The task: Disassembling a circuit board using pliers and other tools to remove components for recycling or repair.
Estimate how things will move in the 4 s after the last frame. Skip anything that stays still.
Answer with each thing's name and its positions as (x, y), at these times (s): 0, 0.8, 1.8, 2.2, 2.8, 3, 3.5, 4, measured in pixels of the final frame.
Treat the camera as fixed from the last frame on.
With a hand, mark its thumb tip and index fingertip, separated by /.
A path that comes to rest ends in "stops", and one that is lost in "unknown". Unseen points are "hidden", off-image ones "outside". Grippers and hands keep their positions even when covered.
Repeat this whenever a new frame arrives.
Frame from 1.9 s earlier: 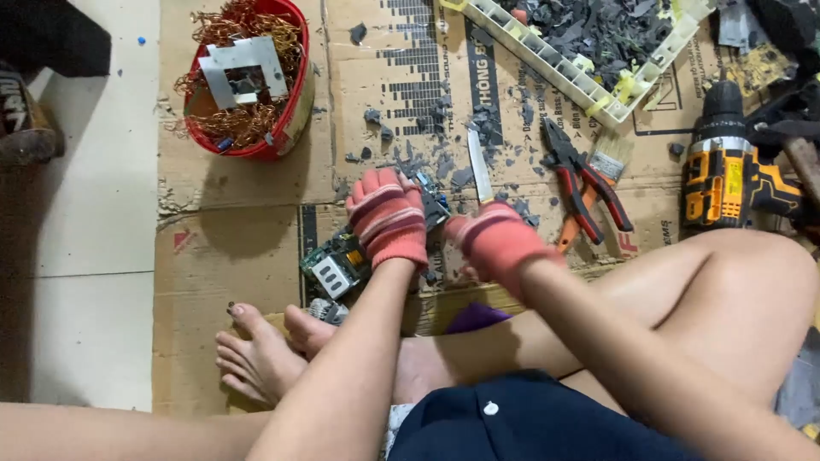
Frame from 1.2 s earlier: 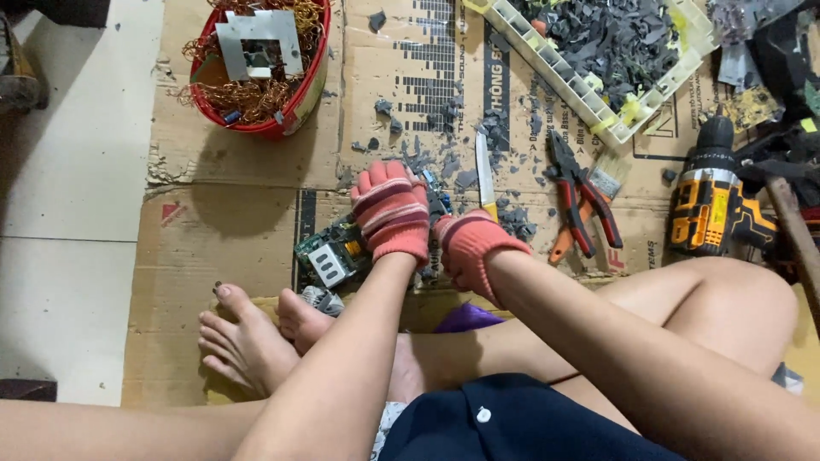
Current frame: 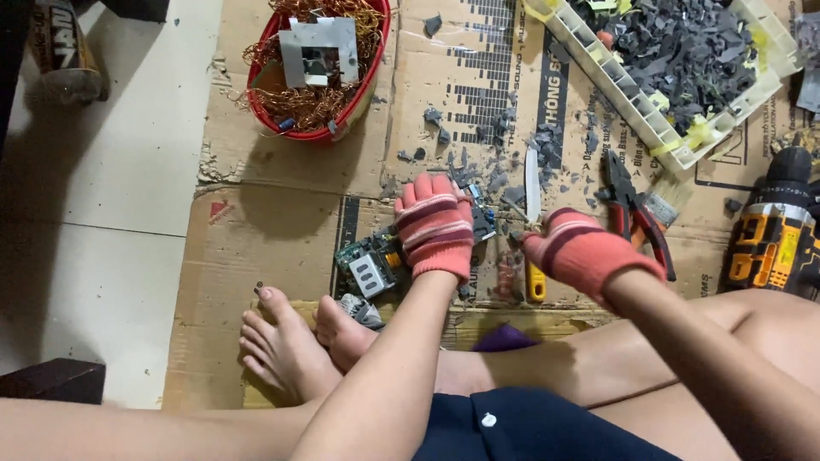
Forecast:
screwdriver with wrapped beige handle: (541, 234) (538, 250) (533, 230) (515, 252) (505, 253) hidden hidden hidden
right hand: (524, 253)/(536, 255) (538, 249)/(531, 265) (522, 231)/(556, 243) (509, 267)/(523, 275) (495, 260)/(511, 267) (474, 276)/(491, 282) (468, 278)/(484, 283) (479, 265)/(495, 268)

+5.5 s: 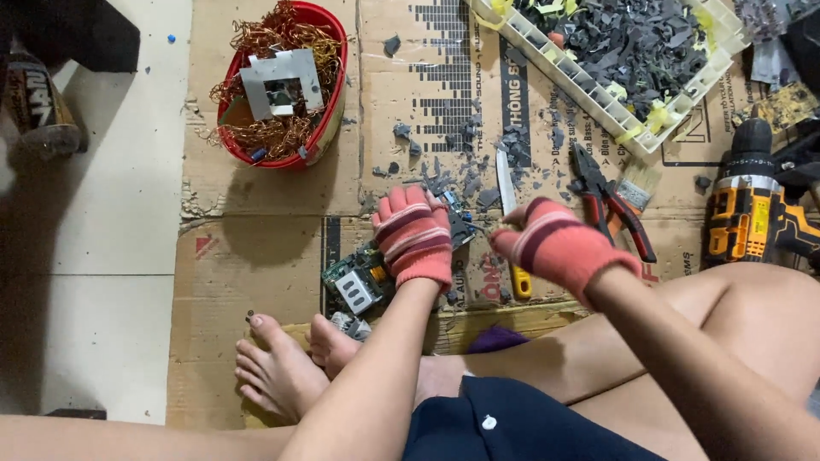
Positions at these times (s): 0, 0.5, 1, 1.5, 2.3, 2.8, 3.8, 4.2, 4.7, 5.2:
green circuit board with grey coating: (398, 255) (395, 253) (397, 254) (398, 252) (402, 255) (401, 255) (400, 254) (403, 264) (407, 260) (418, 256)
screwdriver with wrapped beige handle: (507, 241) (506, 198) (494, 248) (484, 249) (504, 239) (518, 212) (518, 191) (544, 232) (543, 207) (543, 207)
pliers with red and black handles: (603, 199) (603, 199) (603, 199) (603, 199) (603, 199) (603, 199) (603, 199) (603, 199) (603, 194) (599, 155)
left hand: (428, 196)/(421, 206) (428, 196)/(422, 206) (428, 192)/(422, 204) (425, 193)/(419, 203) (425, 197)/(420, 206) (425, 194)/(421, 207) (425, 196)/(421, 205) (444, 203)/(422, 202) (455, 274)/(407, 220) (461, 275)/(418, 217)
right hand: (490, 254)/(498, 238) (486, 205)/(490, 194) (482, 271)/(492, 250) (484, 263)/(495, 239) (492, 253)/(491, 232) (505, 231)/(498, 212) (500, 196)/(499, 177) (574, 254)/(585, 224) (580, 246)/(653, 203) (585, 233)/(583, 210)

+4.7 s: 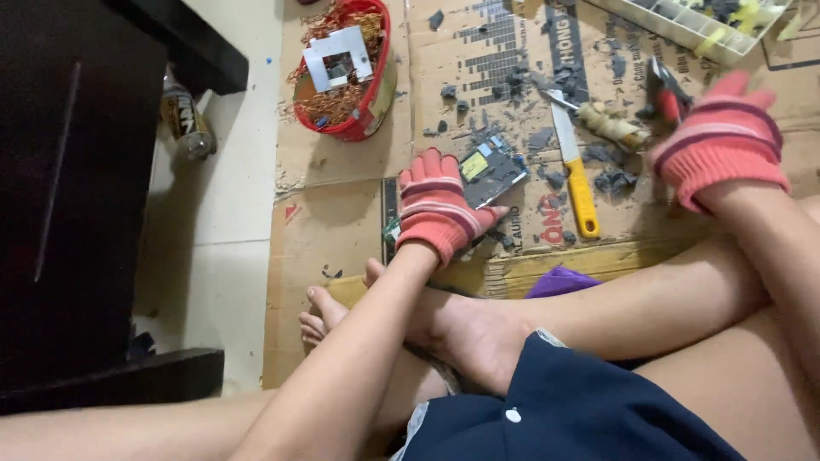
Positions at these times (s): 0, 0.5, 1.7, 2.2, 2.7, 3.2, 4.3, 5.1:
green circuit board with grey coating: (455, 200) (458, 185) (333, 180) (344, 154) (380, 99) (422, 143) (391, 173) (401, 182)
pliers with red and black handles: (674, 100) (639, 28) (510, 198) (532, 194) (585, 166) (581, 172) (601, 125) (588, 167)
left hand: (504, 208)/(452, 161) (504, 198)/(456, 148) (393, 218)/(370, 138) (400, 199)/(412, 122) (438, 167)/(474, 71) (476, 206)/(440, 82) (414, 204)/(408, 143) (411, 234)/(458, 161)
right hand: (651, 162)/(743, 92) (633, 121)/(623, 90) (562, 233)/(511, 219) (571, 228)/(548, 231) (619, 216)/(594, 214) (602, 236)/(568, 233) (648, 146)/(634, 106) (595, 159)/(618, 160)

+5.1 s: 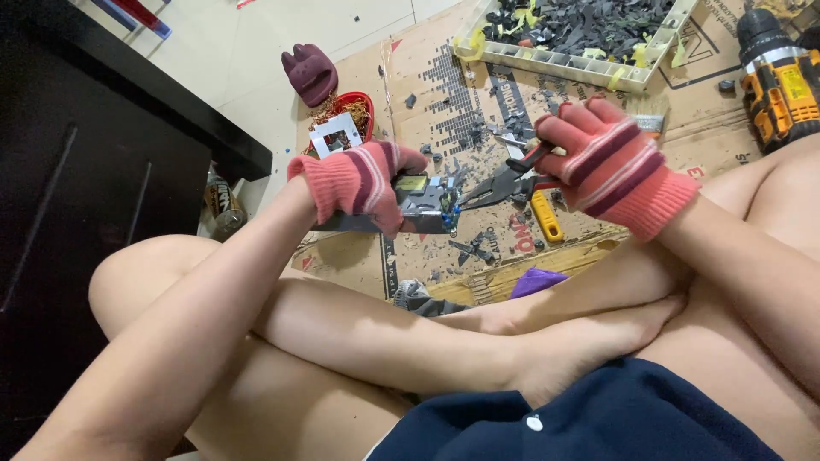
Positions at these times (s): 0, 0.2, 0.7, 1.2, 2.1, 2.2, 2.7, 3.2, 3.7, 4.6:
green circuit board with grey coating: (384, 202) (377, 202) (360, 148) (438, 191) (428, 214) (427, 212) (445, 219) (455, 244) stops
pliers with red and black handles: (525, 174) (519, 174) (505, 187) (531, 133) (342, 140) (377, 115) (572, 138) (568, 146) (569, 143) (585, 139)
left hand: (392, 233)/(426, 183) (381, 238)/(422, 182) (394, 192)/(406, 114) (461, 212)/(438, 165) (441, 223)/(413, 167) (438, 220)/(410, 164) (471, 230)/(447, 173) (472, 253)/(475, 210) (386, 208)/(381, 189) (337, 181)/(329, 179)
right hand: (527, 166)/(545, 165) (525, 146)/(541, 156) (517, 209)/(511, 220) (531, 168)/(540, 179) (405, 134)/(408, 134) (441, 122)/(439, 118) (609, 162)/(618, 160) (554, 162)/(558, 158) (582, 148)/(582, 147) (577, 142)/(585, 140)

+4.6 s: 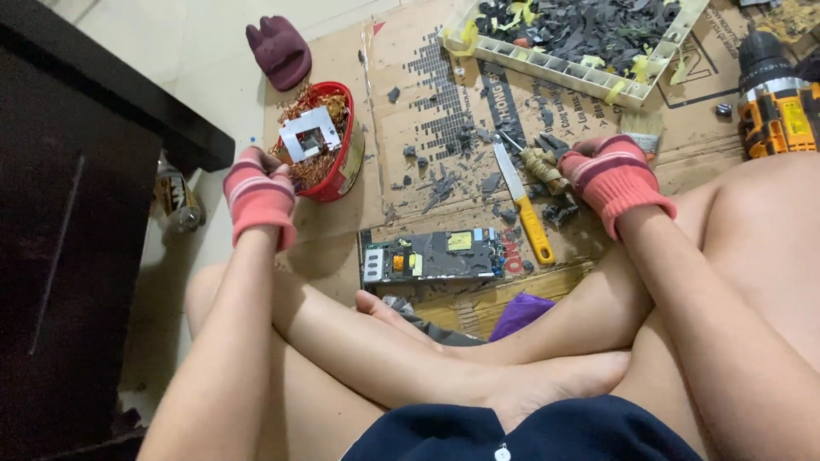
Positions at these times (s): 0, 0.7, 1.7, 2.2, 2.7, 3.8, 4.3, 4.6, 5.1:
left hand: (302, 183)/(293, 179) (301, 175)/(294, 176) (300, 170)/(283, 169) (307, 174)/(296, 172) (308, 192)/(305, 191) (465, 245)/(474, 249) (458, 237)/(468, 239) (440, 242)/(440, 229) (466, 286)/(448, 226)
right hand: (561, 162)/(568, 158) (557, 158)/(559, 155) (559, 162)/(557, 163) (555, 165)/(554, 163) (557, 172)/(558, 171) (470, 245)/(471, 243) (486, 225)/(476, 218) (584, 126)/(586, 146) (532, 192)/(532, 182)

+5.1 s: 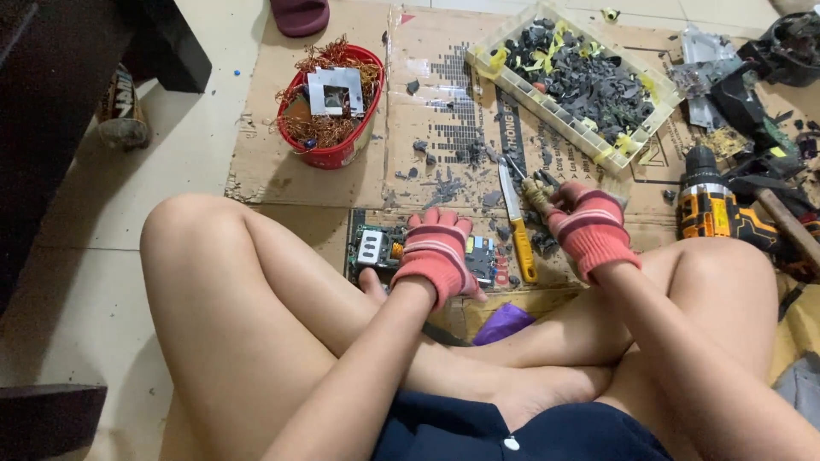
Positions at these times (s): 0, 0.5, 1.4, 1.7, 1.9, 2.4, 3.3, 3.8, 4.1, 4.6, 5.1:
screwdriver with wrapped beige handle: (534, 195) (532, 192) (530, 278) (529, 271) (531, 264) (518, 283) (506, 275) (492, 279) (500, 276) (528, 245) (521, 230)
left hand: (482, 289)/(468, 229) (472, 280)/(465, 231) (459, 214)/(447, 212) (463, 202)/(452, 207) (463, 200)/(452, 206) (466, 203)/(455, 211) (467, 205)/(456, 209) (462, 201)/(452, 206) stops
right hand: (546, 218)/(543, 209) (539, 204)/(553, 192) (531, 270)/(532, 261) (531, 262)/(526, 255) (533, 252)/(530, 247) (506, 274)/(510, 265) (514, 278)/(508, 264) (488, 284)/(490, 269) (499, 273)/(503, 259) (532, 230)/(528, 234) (530, 231)/(524, 233)

